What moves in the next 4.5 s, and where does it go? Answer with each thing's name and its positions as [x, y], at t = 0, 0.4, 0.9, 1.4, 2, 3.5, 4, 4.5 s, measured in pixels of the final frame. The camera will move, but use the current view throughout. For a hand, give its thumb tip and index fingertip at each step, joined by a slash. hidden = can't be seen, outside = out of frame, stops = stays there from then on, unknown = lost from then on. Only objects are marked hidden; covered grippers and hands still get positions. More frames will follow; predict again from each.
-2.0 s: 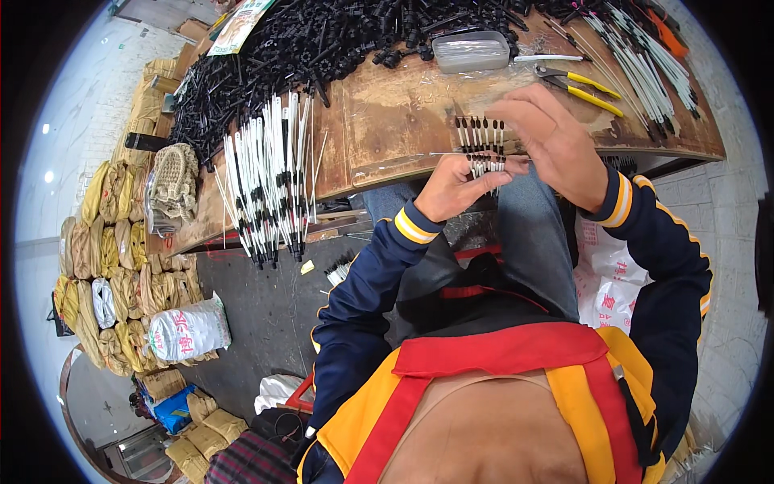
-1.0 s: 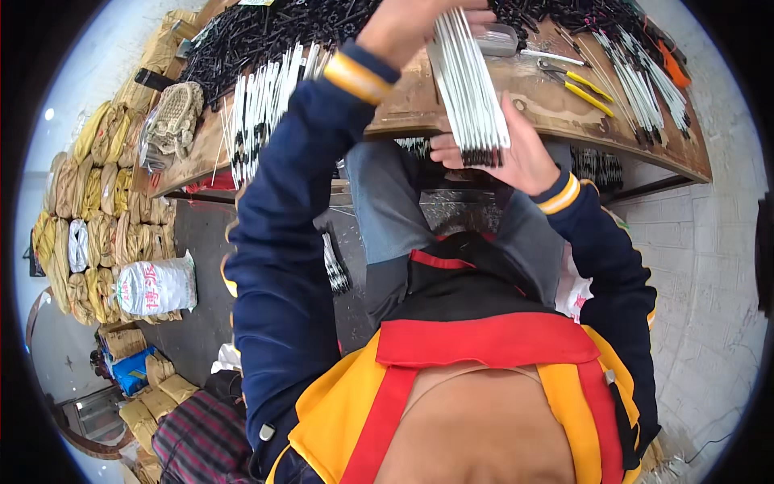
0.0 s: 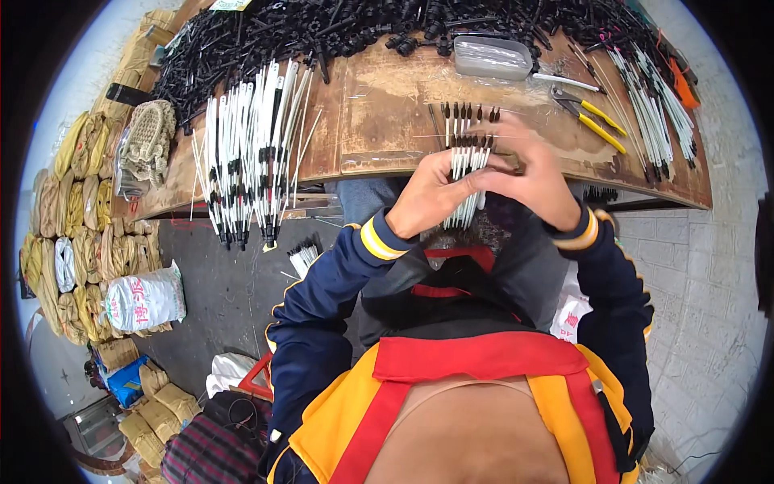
bundle of white umbrella ribs with black tips: [468, 163] [454, 168] [470, 158] [468, 171] [466, 177] [467, 179] [467, 177] [473, 177]
left hand: [489, 177]/[502, 169] [438, 185]/[403, 148] [473, 195]/[493, 150] [471, 196]/[495, 151] [461, 191]/[490, 150] [464, 198]/[498, 147] stops
right hand: [482, 176]/[477, 134] [443, 141]/[432, 125] [461, 232]/[447, 195] [499, 54]/[494, 47] [514, 136]/[496, 115] [497, 124]/[467, 102] [492, 122]/[465, 101] [509, 122]/[493, 105]

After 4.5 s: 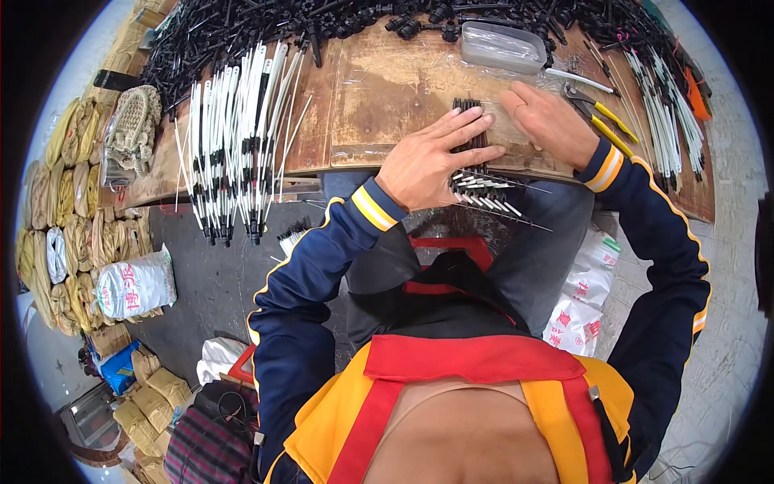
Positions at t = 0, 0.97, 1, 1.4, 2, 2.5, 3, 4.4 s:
bundle of white umbrella ribs with black tips: [475, 175] [481, 205] [481, 204] [474, 216] [473, 209] [469, 212] [471, 211] [468, 205]
black plastic umbrella hub: hidden hidden hidden hidden hidden [421, 123] [433, 123] [444, 119]
left hand: [463, 196]/[508, 149] [499, 227]/[508, 204] [494, 230]/[503, 207] [481, 242]/[489, 216] [408, 32]/[400, 20] [419, 129]/[415, 98] [422, 129]/[427, 99] [428, 127]/[437, 107]
right hand: [518, 118]/[502, 98] [475, 186]/[463, 154] [469, 191]/[457, 162] [462, 199]/[456, 182] [462, 199]/[453, 175] [456, 197]/[444, 175] [459, 197]/[447, 176] [456, 189]/[443, 168]

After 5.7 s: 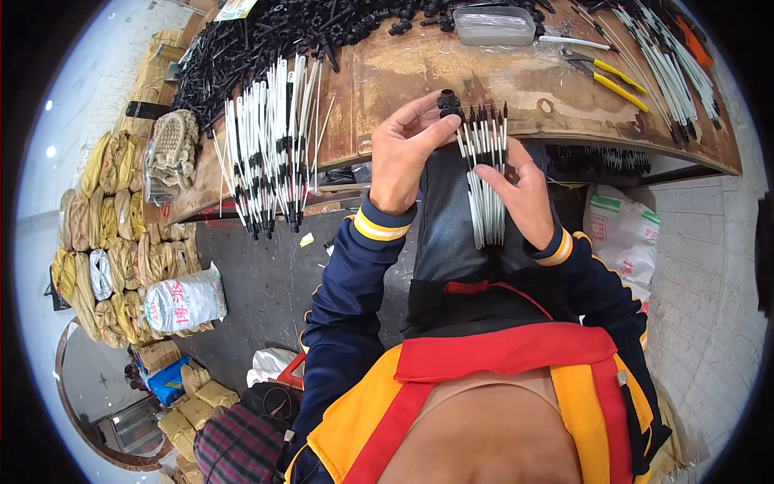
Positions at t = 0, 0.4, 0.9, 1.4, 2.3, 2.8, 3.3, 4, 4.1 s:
bundle of white umbrella ribs with black tips: [486, 175] [483, 185] [486, 192] [491, 201] [482, 215] [478, 230] [470, 248] [481, 233] [478, 233]
black plastic umbrella hub: [449, 104] [449, 108] [455, 113] [462, 118] [448, 135] [449, 154] [422, 182] [439, 160] [438, 160]
right hand: [482, 171]/[485, 140] [485, 165]/[479, 145] [485, 169]/[479, 154] [494, 172]/[483, 162] [486, 191]/[464, 178] [479, 213]/[460, 199] [462, 229]/[451, 220] [492, 211]/[478, 198] [489, 213]/[474, 202]

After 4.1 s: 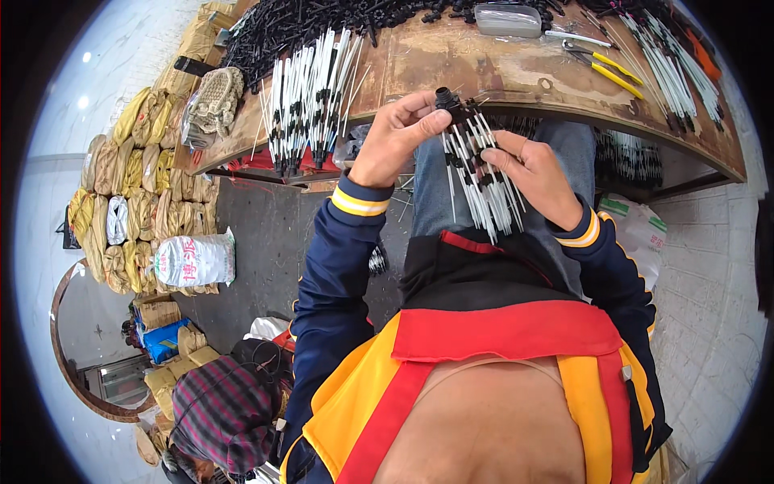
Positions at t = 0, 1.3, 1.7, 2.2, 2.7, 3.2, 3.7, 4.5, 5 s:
bundle of white umbrella ribs with black tips: [478, 169] [471, 193] [468, 201] [433, 218] [442, 212] [491, 192] [487, 178] [440, 223] [440, 218]
black plastic umbrella hub: [446, 102] [439, 122] [434, 130] [394, 179] [408, 166] [486, 148] [487, 138] [441, 171] [445, 167]
yellow-handled pliers: [601, 64] [601, 64] [601, 64] [601, 64] [601, 64] [601, 64] [595, 44] [522, 186] [520, 181]
left hand: [445, 118]/[454, 104] [456, 131]/[460, 126] [455, 134]/[451, 133] [429, 194]/[414, 172] [441, 177]/[433, 168] [500, 169]/[497, 159] [511, 159]/[507, 146] [469, 197]/[459, 183] [469, 196]/[462, 179]
right hand: [489, 154]/[477, 148] [474, 171]/[475, 172] [471, 177]/[469, 175] [445, 202]/[438, 192] [448, 196]/[441, 184] [623, 108]/[626, 92] [601, 57]/[599, 50] [519, 197]/[500, 174] [522, 194]/[507, 173]

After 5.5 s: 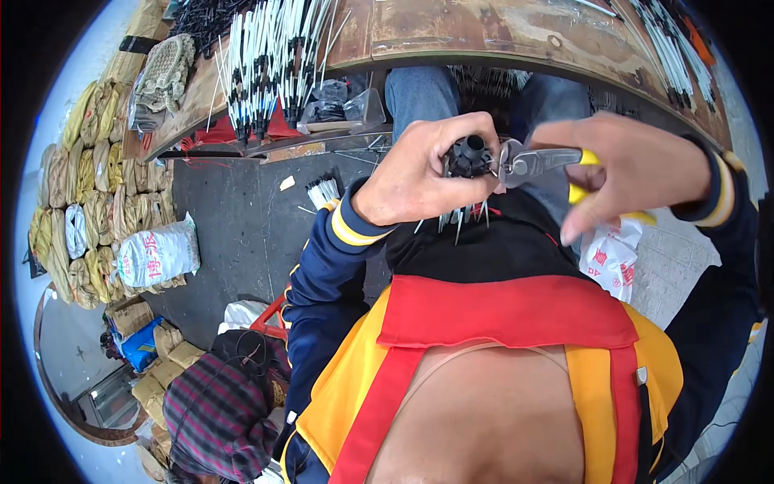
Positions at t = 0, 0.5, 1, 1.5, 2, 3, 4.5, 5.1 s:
bundle of white umbrella ribs with black tips: [466, 200] [440, 187] [435, 170] [435, 173] [434, 170] [425, 172] [443, 171] [431, 182]
black plastic umbrella hub: [470, 154] [431, 134] [423, 118] [425, 128] [427, 119] [401, 119] [432, 106] [429, 135]
yellow-handled pliers: [566, 169] [528, 143] [510, 145] [511, 153] [507, 143] [511, 147] [519, 114] [512, 152]
left hand: [494, 188]/[488, 161] [458, 154]/[450, 137] [449, 137]/[452, 110] [458, 152]/[464, 112] [453, 146]/[447, 123] [444, 159]/[445, 123] [474, 145]/[471, 112] [457, 168]/[463, 134]
right hand: [566, 231]/[542, 177] [546, 193]/[520, 150] [520, 182]/[501, 150] [528, 176]/[509, 152] [501, 157]/[505, 170] [511, 155]/[502, 154] [536, 141]/[525, 103] [542, 199]/[513, 157]

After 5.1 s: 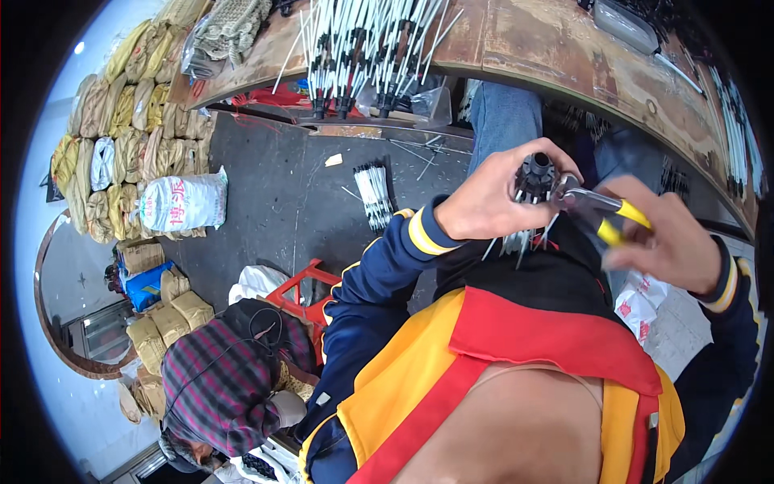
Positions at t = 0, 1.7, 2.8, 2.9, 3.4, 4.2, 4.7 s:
bundle of white umbrella ribs with black tips: [527, 218] [517, 211] [636, 235] [603, 246] [547, 268] [573, 289] [579, 268]
black plastic umbrella hub: [537, 171] [505, 149] hidden hidden hidden hidden hidden
yellow-handled pliers: [611, 215] [599, 199] [692, 141] stops
left hand: [556, 212]/[569, 181] [539, 194]/[533, 163] [550, 186]/[559, 158] [571, 218]/[585, 213] [516, 272]/[531, 251] [559, 276]/[558, 263] [577, 247]/[574, 252]
right hand: [621, 265]/[607, 217] [581, 231]/[595, 199] [624, 264]/[644, 248] [606, 270]/[617, 236] [548, 288]/[543, 248] [572, 304]/[577, 267] [583, 287]/[583, 271]

